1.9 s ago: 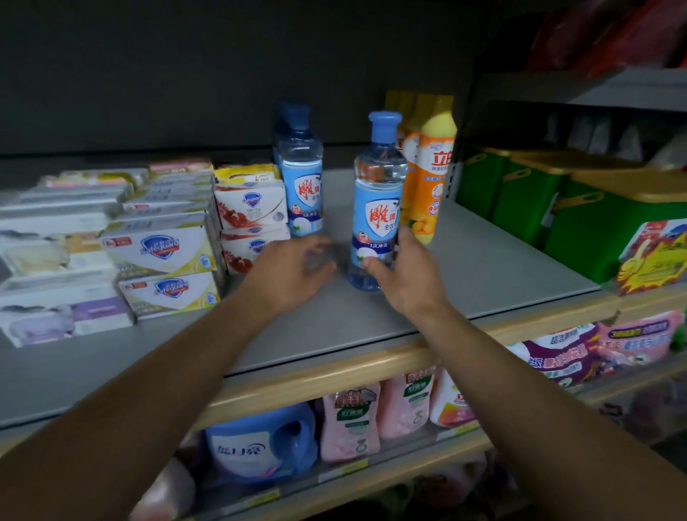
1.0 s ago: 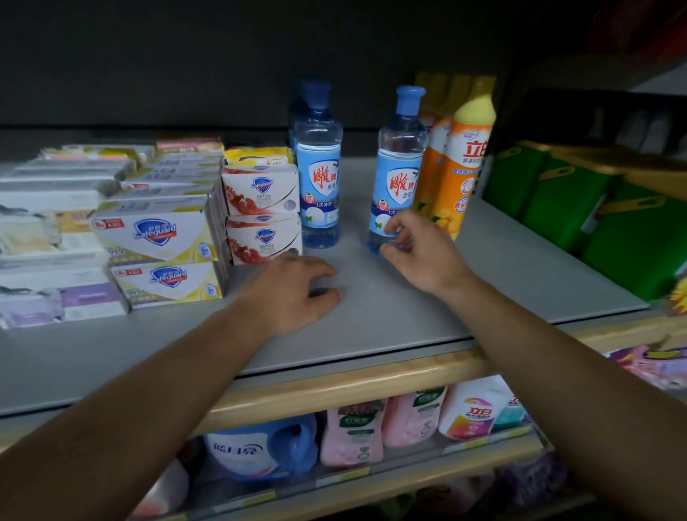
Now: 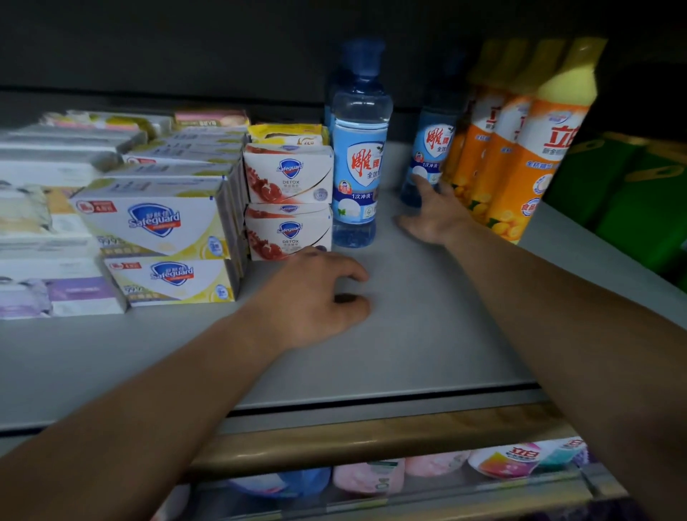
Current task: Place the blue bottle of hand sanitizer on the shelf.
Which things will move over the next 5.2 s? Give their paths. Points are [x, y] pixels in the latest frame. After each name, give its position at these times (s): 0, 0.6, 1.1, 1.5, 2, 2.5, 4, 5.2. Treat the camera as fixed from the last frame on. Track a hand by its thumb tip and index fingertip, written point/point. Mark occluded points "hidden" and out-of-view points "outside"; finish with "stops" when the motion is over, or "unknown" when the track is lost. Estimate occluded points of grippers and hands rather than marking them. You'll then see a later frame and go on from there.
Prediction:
clear bottle with blue cap and label: [359, 150] [359, 150] [366, 149] [381, 164] [372, 232] [351, 205] [481, 171] [490, 177]
left hand: [366, 300]/[369, 271] [362, 296]/[367, 270] [358, 279]/[361, 246] [395, 259]/[377, 206] [364, 249]/[396, 285] [314, 203]/[411, 260] [383, 300]/[391, 277] [392, 325]/[384, 282]
right hand: [397, 216]/[420, 171] [397, 160]/[409, 141] [351, 119]/[384, 80] [362, 80]/[405, 66] [374, 124]/[390, 163] [412, 133]/[388, 134] [446, 124]/[512, 63] [471, 245]/[495, 247]

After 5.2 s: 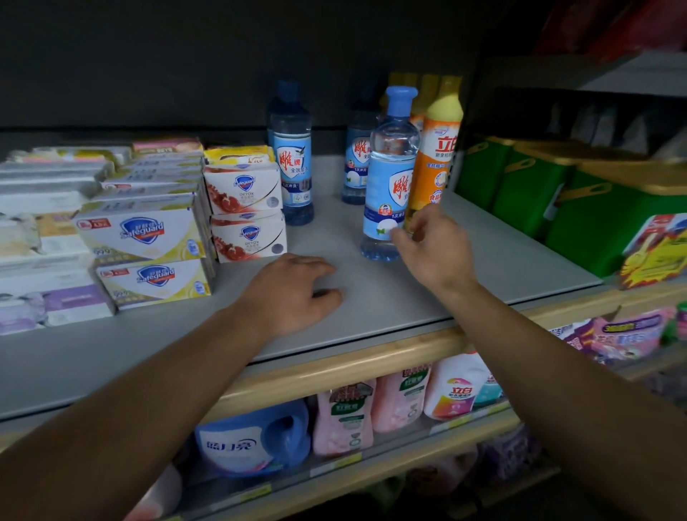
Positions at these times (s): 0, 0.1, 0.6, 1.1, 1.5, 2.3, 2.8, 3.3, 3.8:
clear bottle with blue cap and label: [390, 177] [389, 177] [381, 161] [374, 154] [374, 151] [376, 130] stops
clear bottle with blue cap and label: [291, 156] [291, 156] [291, 156] [291, 156] [291, 156] [323, 161] [318, 203] [315, 234] [322, 188]
left hand: [339, 294]/[332, 266] [340, 293]/[332, 266] [338, 294]/[333, 268] [336, 292]/[333, 267] [331, 289]/[331, 268] [302, 240]/[295, 219] [326, 243]/[323, 222] [303, 229]/[333, 256] [315, 231]/[317, 212]
right hand: [393, 229]/[410, 229] [380, 244]/[386, 240] [365, 227]/[362, 212] [351, 223]/[358, 192] [345, 197]/[354, 175] [314, 135]/[333, 103] [315, 136]/[324, 144] [317, 173]/[315, 187] [297, 138]/[340, 127]

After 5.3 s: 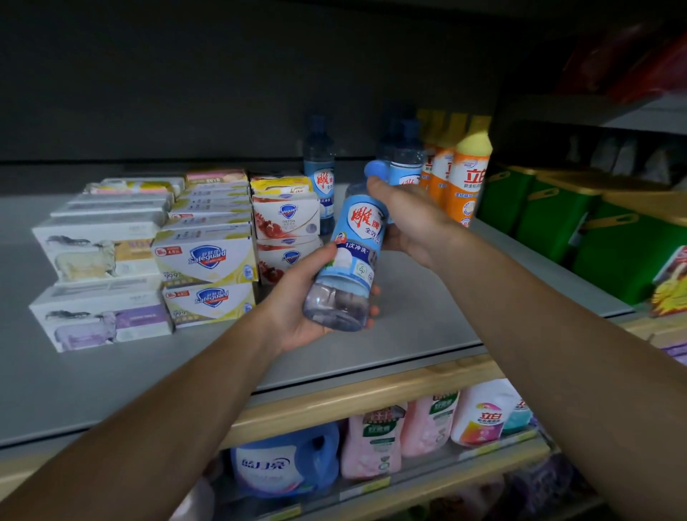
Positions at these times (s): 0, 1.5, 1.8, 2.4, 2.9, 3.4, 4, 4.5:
clear bottle with blue cap and label: [353, 247] [423, 199] [420, 194] [423, 193] [424, 188] stops
clear bottle with blue cap and label: [319, 175] [319, 175] [319, 175] [319, 175] [319, 175] [319, 175] [322, 176] [345, 194]
left hand: [342, 247]/[375, 270] [422, 235]/[401, 213] [419, 225]/[402, 207] [422, 224]/[404, 208] [396, 278]/[385, 255] [344, 303]/[337, 286] [333, 284]/[324, 278] [332, 281]/[324, 271]
right hand: [363, 178]/[363, 196] [467, 297]/[470, 289] [466, 296]/[468, 289] [468, 297]/[471, 293] [466, 298]/[471, 294] [348, 208]/[352, 199] [305, 157]/[327, 153] [333, 176]/[356, 156]

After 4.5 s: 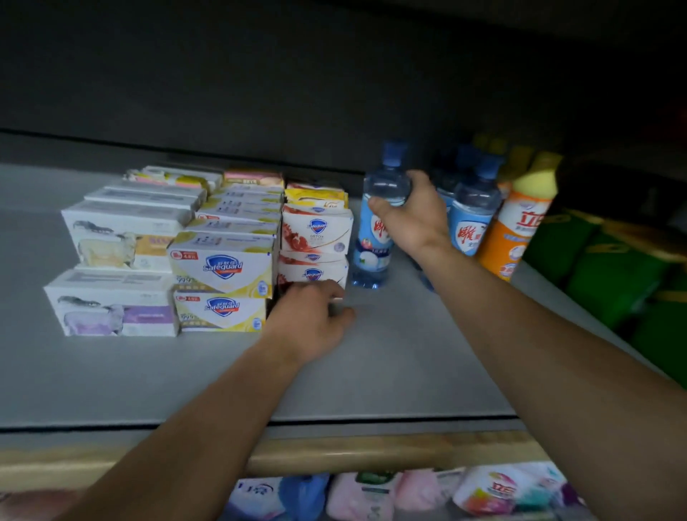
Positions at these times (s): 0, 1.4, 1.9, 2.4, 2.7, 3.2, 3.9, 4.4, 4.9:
clear bottle with blue cap and label: [380, 217] [399, 256] [379, 259] [391, 258] [380, 262] [393, 270] [397, 273] [471, 264] [492, 248]
left hand: [350, 308]/[344, 295] [398, 310]/[392, 281] [345, 267]/[413, 301] [390, 298]/[387, 277] [356, 267]/[404, 294] [393, 296]/[394, 289] [390, 317]/[381, 276] [462, 306]/[445, 273] [485, 283]/[464, 261]
right hand: [370, 197]/[398, 178] [393, 205]/[422, 192] [434, 194]/[401, 190] [380, 192]/[419, 187] [411, 194]/[401, 197] [409, 212]/[408, 200] [499, 357]/[509, 337] [506, 367]/[512, 351] [510, 367]/[514, 350]

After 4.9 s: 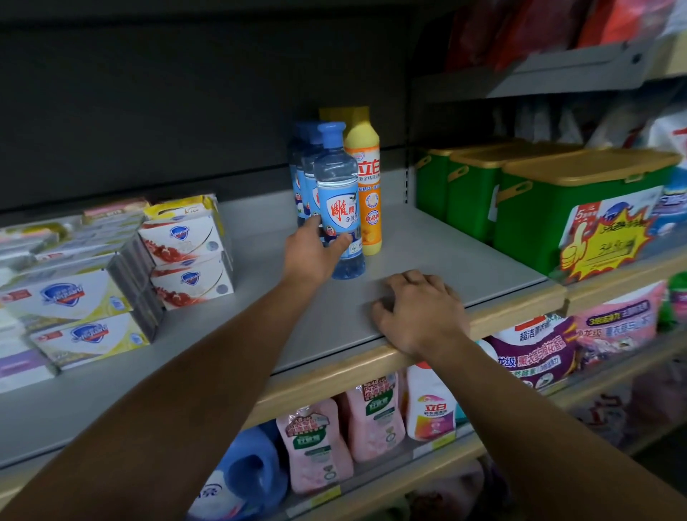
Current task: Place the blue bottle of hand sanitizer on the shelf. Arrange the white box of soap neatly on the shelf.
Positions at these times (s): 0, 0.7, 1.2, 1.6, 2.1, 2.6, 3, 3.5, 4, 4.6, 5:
white soap box with red pomegranate print: [192, 281] [192, 281] [192, 281] [192, 281] [192, 281] [192, 281] [192, 281] [219, 286] [205, 326] [206, 315] [213, 317]
left hand: [348, 235]/[330, 222] [347, 233]/[329, 222] [355, 227]/[337, 212] [354, 228]/[332, 218] [353, 236]/[336, 229] [239, 339]/[233, 321] [203, 364]/[205, 336] [190, 350]/[191, 323] [180, 341]/[177, 307] [144, 302]/[156, 335] [155, 308]/[172, 304]
right hand: [376, 298]/[389, 284] [375, 299]/[387, 286] [376, 298]/[388, 286] [375, 298]/[388, 284] [376, 297]/[389, 285] [323, 312]/[324, 296] [218, 285]/[212, 246] [234, 275]/[229, 261] [217, 323]/[210, 285] [219, 293]/[227, 315] [230, 321]/[225, 288]

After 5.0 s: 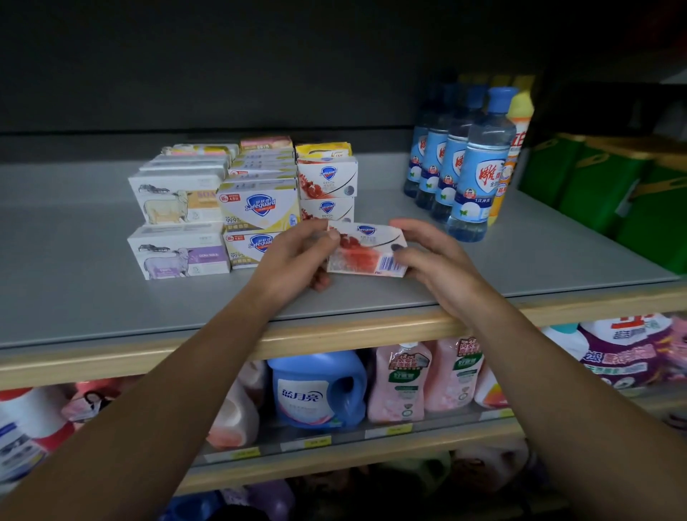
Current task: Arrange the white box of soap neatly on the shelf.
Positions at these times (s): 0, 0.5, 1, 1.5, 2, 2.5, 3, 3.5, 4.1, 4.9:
white soap box with red pomegranate print: [366, 249] [362, 241] [374, 255] [403, 232] [397, 202] [395, 191] [394, 184] [392, 180] [397, 172] [397, 172]
left hand: [333, 231]/[337, 231] [345, 253]/[337, 215] [345, 257]/[338, 216] [386, 234]/[390, 209] [396, 203]/[391, 183] [391, 193]/[385, 174] [386, 185]/[384, 168] [384, 183]/[384, 166] [413, 213]/[412, 200] [348, 219]/[351, 218]
right hand: [393, 253]/[386, 226] [390, 247]/[384, 225] [394, 251]/[395, 224] [457, 263]/[469, 253] [457, 262]/[466, 251] [477, 243]/[494, 231] [467, 209]/[479, 197] [466, 209]/[480, 198] [479, 199]/[496, 186] [346, 186]/[342, 156]

